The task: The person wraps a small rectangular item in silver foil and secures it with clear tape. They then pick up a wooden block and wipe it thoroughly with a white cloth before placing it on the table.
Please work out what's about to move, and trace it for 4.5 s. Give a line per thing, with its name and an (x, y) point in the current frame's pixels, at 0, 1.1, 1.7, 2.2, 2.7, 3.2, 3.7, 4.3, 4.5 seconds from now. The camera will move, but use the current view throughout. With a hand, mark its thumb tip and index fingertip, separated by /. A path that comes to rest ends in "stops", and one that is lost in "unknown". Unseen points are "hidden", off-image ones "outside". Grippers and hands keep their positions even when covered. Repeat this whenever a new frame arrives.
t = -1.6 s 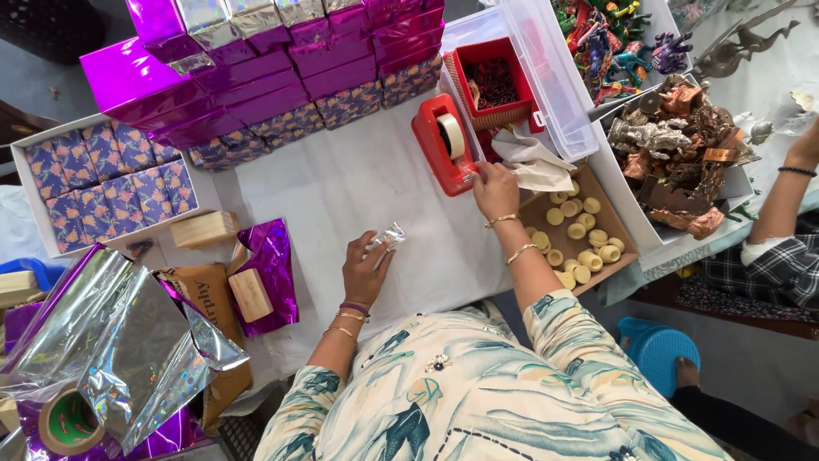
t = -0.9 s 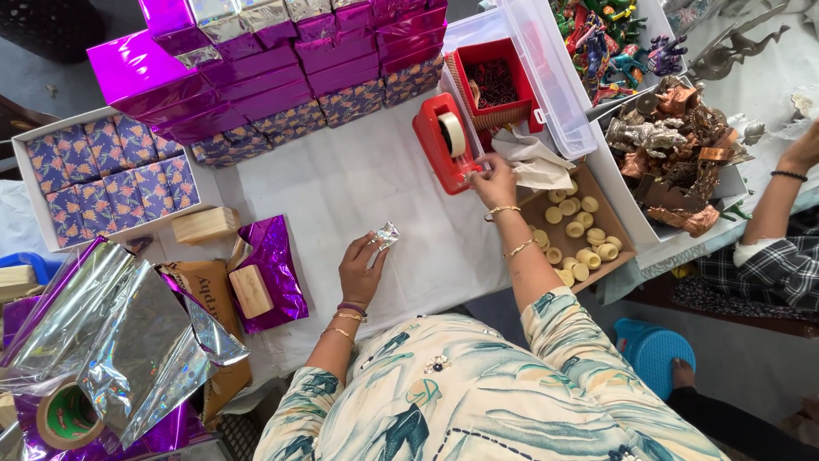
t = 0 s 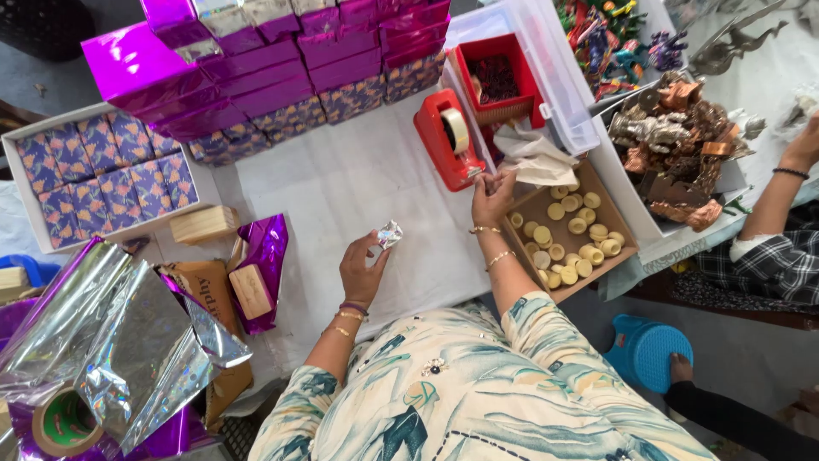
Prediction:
silver foil-wrapped block: (385, 238) (392, 240) (399, 243) (399, 244) (402, 244) (393, 235) (389, 241) (408, 246) (408, 252)
piece of clear tape: (485, 178) (455, 211) (412, 234) (413, 237) (412, 237) hidden hidden hidden hidden
left hand: (388, 250)/(377, 234) (386, 265)/(387, 247) (390, 273)/(394, 254) (391, 272)/(394, 254) (392, 273)/(397, 255) (377, 264)/(371, 239) (382, 259)/(369, 224) (387, 263)/(383, 255) (391, 258)/(399, 261)
right hand: (478, 173)/(494, 175) (445, 214)/(459, 210) (400, 246)/(416, 232) (405, 247)/(418, 234) (402, 248)/(416, 235) (392, 246)/(408, 233) (401, 249)/(401, 230) (423, 253)/(426, 217) (424, 263)/(420, 226)

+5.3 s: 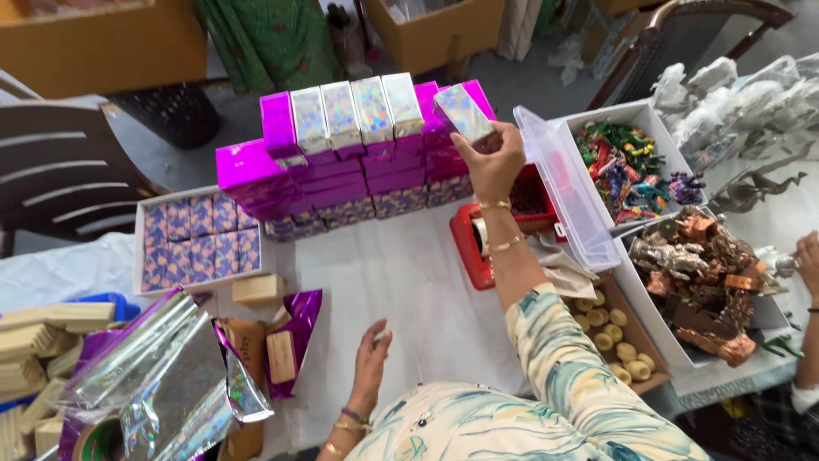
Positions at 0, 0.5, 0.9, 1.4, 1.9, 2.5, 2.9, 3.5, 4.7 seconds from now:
silver foil-wrapped block: (463, 114) (442, 99) (435, 97) (442, 89) stops
wooden block: (257, 289) (257, 289) (257, 289) (257, 289) (257, 300) (402, 331) (409, 341) (415, 345) (404, 303)
white cloth: (563, 271) (563, 271) (563, 271) (563, 271) (563, 271) (567, 268) (553, 253) (423, 369) (393, 326)
left hand: (388, 335)/(386, 322) (385, 345)/(379, 333) (372, 354)/(355, 336) (234, 341)/(224, 330) (289, 289)/(289, 287) (403, 337)/(388, 318) (417, 359)/(397, 315) (414, 370)/(419, 320) (395, 297)/(411, 293)
right hand: (452, 136)/(486, 127) (453, 124)/(460, 105) (443, 122)/(451, 104) (421, 365)/(414, 347) (442, 360)/(438, 346) (540, 280)/(563, 246) (564, 255)/(565, 254) (434, 385)/(436, 344) (403, 335)/(409, 324)

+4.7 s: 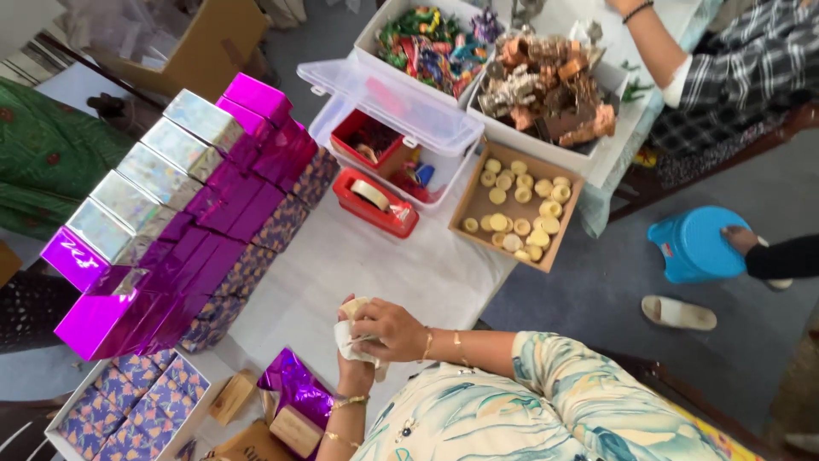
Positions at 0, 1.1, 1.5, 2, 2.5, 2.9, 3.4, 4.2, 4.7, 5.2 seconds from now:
wooden block: (354, 311) (327, 297) (308, 295) (303, 311) (323, 310) (337, 309) (355, 308) (357, 306) (358, 305) (347, 313)
white cloth: (354, 341) (363, 328) (348, 319) (330, 307) (312, 306) (316, 316) (318, 274) (315, 283) (316, 271) (323, 281)
left hand: (340, 315)/(354, 298) (307, 318)/(312, 282) (293, 315)/(293, 282) (287, 323)/(285, 291) (324, 324)/(311, 289) (328, 326)/(326, 289) (324, 312)/(324, 284) (312, 322)/(317, 289) (330, 301)/(332, 278) (312, 307)/(322, 278)
right hand: (358, 349)/(355, 336) (355, 320)/(335, 313) (336, 314)/(319, 304) (335, 313)/(320, 303) (319, 320)/(318, 308) (327, 331)/(327, 321) (311, 276)/(312, 265) (315, 289)/(315, 271) (313, 266)/(318, 262) (325, 301)/(328, 286)

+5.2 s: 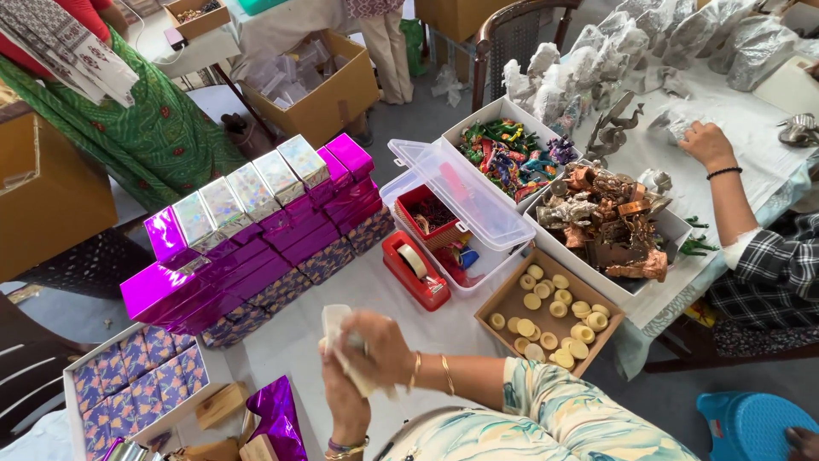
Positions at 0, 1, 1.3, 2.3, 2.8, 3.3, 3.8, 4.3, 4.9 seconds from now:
wooden block: (352, 368) (335, 348) (328, 350) hidden hidden (276, 401) (272, 416) (302, 393) (314, 376)
white cloth: (342, 329) (342, 384) (343, 370) (322, 406) (285, 431) (276, 443) (277, 445) (319, 440) (328, 430)
left hand: (323, 350)/(340, 327) (314, 360)/(328, 329) (338, 365)/(335, 336) (338, 396)/(314, 368) (318, 423)/(310, 390) (307, 420)/(284, 382) (256, 452)/(272, 391) (279, 410)/(297, 368) (304, 390)/(322, 357)
right hand: (340, 347)/(347, 333) (351, 409)/(353, 399) (348, 362)/(332, 339) (334, 393)/(310, 346) (297, 419)/(286, 367) (297, 428)/(271, 381) (285, 450)/(264, 396) (322, 425)/(308, 381) (341, 413)/(321, 377)

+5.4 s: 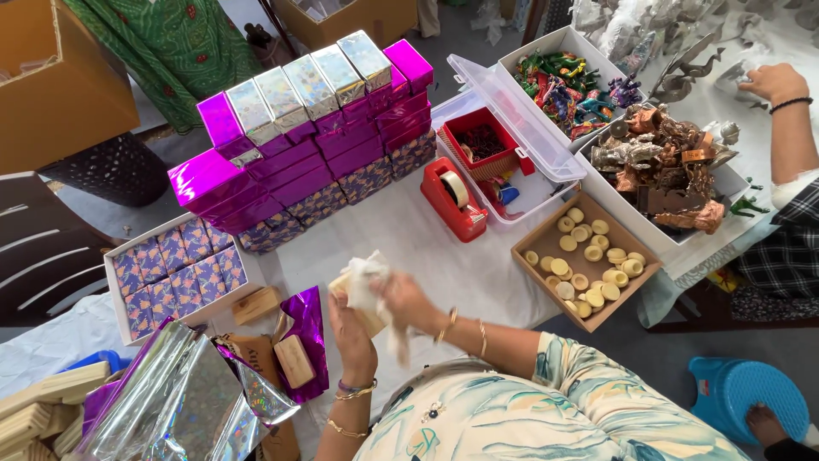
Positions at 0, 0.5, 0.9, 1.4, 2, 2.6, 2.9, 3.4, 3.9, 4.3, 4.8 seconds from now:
wooden block: (354, 301) hidden hidden hidden (352, 293) (371, 302) (334, 280) (324, 282) (336, 282) (337, 286) (347, 280)
white cloth: (370, 287) (342, 288) (361, 263) (364, 268) (370, 268) (369, 264) (356, 297) (354, 308) (364, 307) (372, 321) (378, 318)
left hand: (342, 297)/(353, 275) (329, 304)/(334, 272) (350, 290)/(358, 272) (344, 290)/(358, 273) (329, 295)/(337, 268) (357, 294)/(351, 270) (328, 293)/(326, 269) (301, 294)/(300, 271) (316, 292)/(320, 273) (312, 291)/(326, 272) (318, 286)/(323, 260)
right hand: (370, 285)/(366, 285) (359, 304)/(351, 271) (363, 281)/(358, 271) (366, 289)/(359, 278) (362, 298)/(357, 284) (364, 279)/(353, 251) (366, 308)/(353, 260) (356, 317)/(343, 267) (363, 314)/(350, 272) (368, 324)/(356, 280) (372, 320)/(368, 275)

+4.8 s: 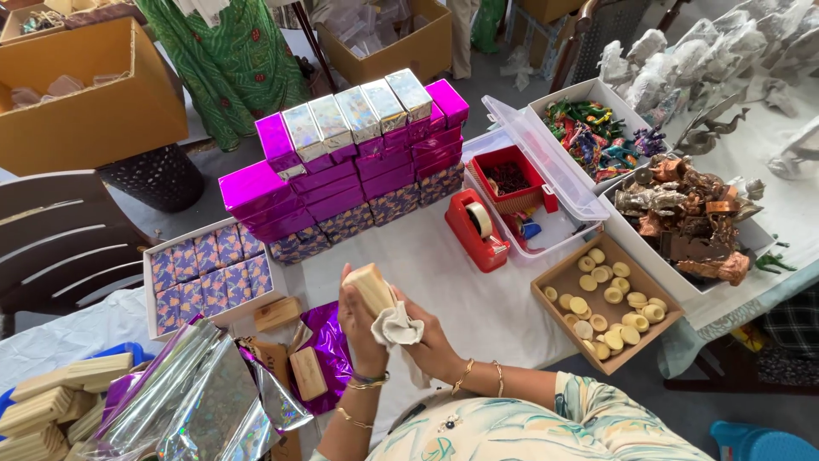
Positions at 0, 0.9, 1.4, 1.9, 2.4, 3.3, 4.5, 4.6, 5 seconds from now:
wooden block: (371, 289) (362, 303) (358, 303) (354, 291) (379, 287) hidden (391, 318) (394, 324) (394, 332)
white cloth: (398, 329) (385, 357) (382, 354) (373, 343) (384, 327) (388, 302) (437, 304) (434, 306) (423, 307)
left hand: (344, 292)/(351, 269) (346, 306)/(377, 289) (351, 305)/(383, 293) (331, 295)/(366, 287) (353, 308)/(374, 294) (357, 298)/(383, 280) (394, 329)/(376, 322) (397, 337)/(380, 325) (403, 344)/(389, 319)
right hand: (393, 331)/(393, 287) (384, 361)/(367, 319) (384, 371)/(360, 331) (375, 371)/(363, 326) (378, 347)/(353, 315) (384, 325)/(373, 286) (449, 333)/(436, 305) (453, 321)/(441, 308) (410, 341)/(388, 331)

